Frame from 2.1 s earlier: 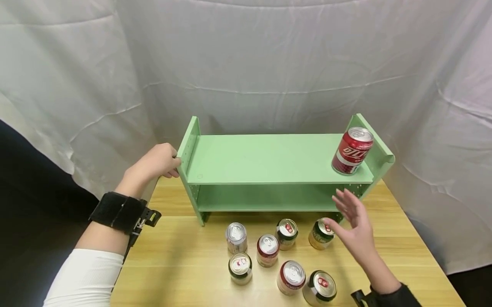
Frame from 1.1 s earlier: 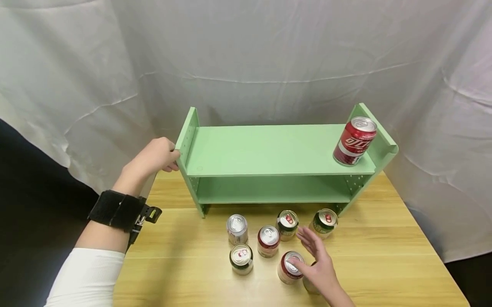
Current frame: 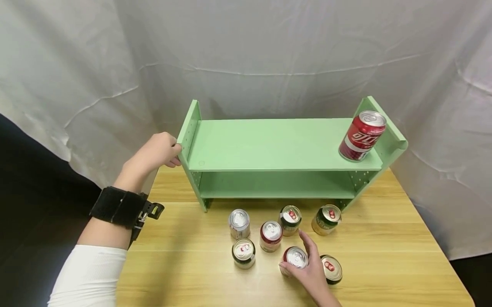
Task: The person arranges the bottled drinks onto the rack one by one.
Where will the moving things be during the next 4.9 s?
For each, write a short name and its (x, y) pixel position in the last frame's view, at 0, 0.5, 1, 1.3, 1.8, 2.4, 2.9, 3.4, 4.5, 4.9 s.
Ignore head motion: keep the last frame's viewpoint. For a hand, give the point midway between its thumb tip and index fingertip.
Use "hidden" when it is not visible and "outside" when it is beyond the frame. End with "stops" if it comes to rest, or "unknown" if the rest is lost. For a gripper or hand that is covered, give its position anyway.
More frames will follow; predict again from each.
red Coca-Cola can: (294, 261) (294, 261) (294, 262) (293, 262) (293, 263) (293, 258) (296, 253) (301, 245) (311, 211) (315, 196)
right hand: (292, 248) (292, 257) (292, 260) (290, 260) (290, 261) (289, 256) (292, 250) (297, 242) (306, 210) (312, 193)

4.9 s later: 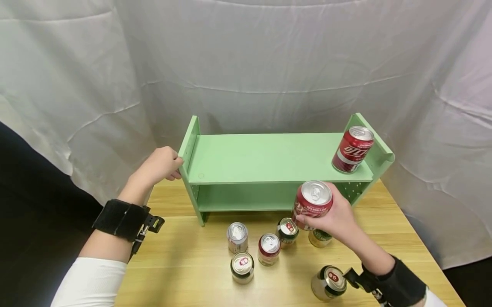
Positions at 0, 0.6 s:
red Coca-Cola can: (311, 205) (314, 176)
right hand: (308, 202) (310, 173)

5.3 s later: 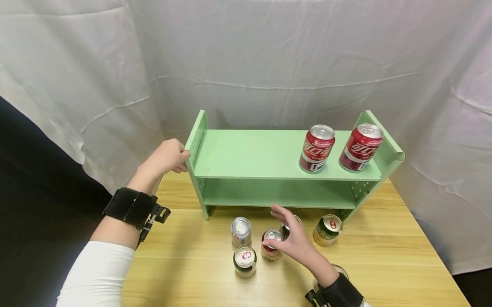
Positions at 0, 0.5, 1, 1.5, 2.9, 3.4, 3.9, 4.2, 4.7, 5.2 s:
red Coca-Cola can with yellow-green band: (271, 245) (271, 245) (271, 245) (271, 243) (272, 248) (274, 243) (275, 237) (277, 232) (276, 217) (275, 194)
right hand: (270, 223) (269, 231) (267, 234) (267, 236) (270, 246) (272, 240) (272, 233) (274, 229) (273, 213) (272, 192)

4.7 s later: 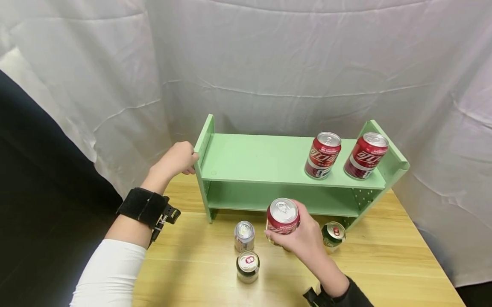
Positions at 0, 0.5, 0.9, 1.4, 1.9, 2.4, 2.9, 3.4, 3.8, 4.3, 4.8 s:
red Coca-Cola can with yellow-green band: (282, 220) (283, 197) (282, 188) (285, 161) (282, 156) (278, 155) stops
right hand: (279, 216) (279, 195) (278, 184) (283, 158) (280, 150) (277, 149) (278, 148) (282, 154) (288, 167) (291, 184) (269, 197)

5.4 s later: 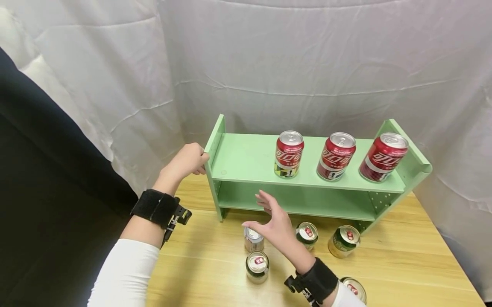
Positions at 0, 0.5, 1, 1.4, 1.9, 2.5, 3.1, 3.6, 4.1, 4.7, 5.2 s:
white Coca-Cola can: (254, 238) (254, 238) (254, 238) (253, 234) (254, 235) (255, 230) (255, 219) (253, 210) (245, 193) (240, 171) (240, 164)
right hand: (254, 208) (252, 216) (250, 223) (250, 229) (253, 235) (255, 229) (254, 218) (251, 209) (244, 192) (241, 168) (240, 160)

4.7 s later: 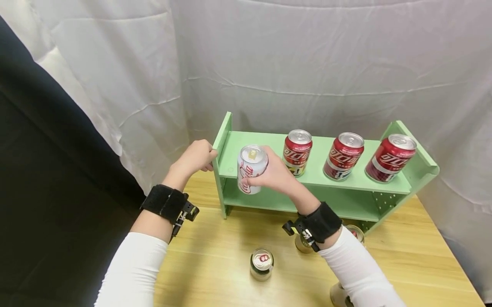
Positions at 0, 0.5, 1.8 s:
white Coca-Cola can: (251, 169) (251, 162) (249, 152)
right hand: (249, 166) (248, 157) (248, 150)

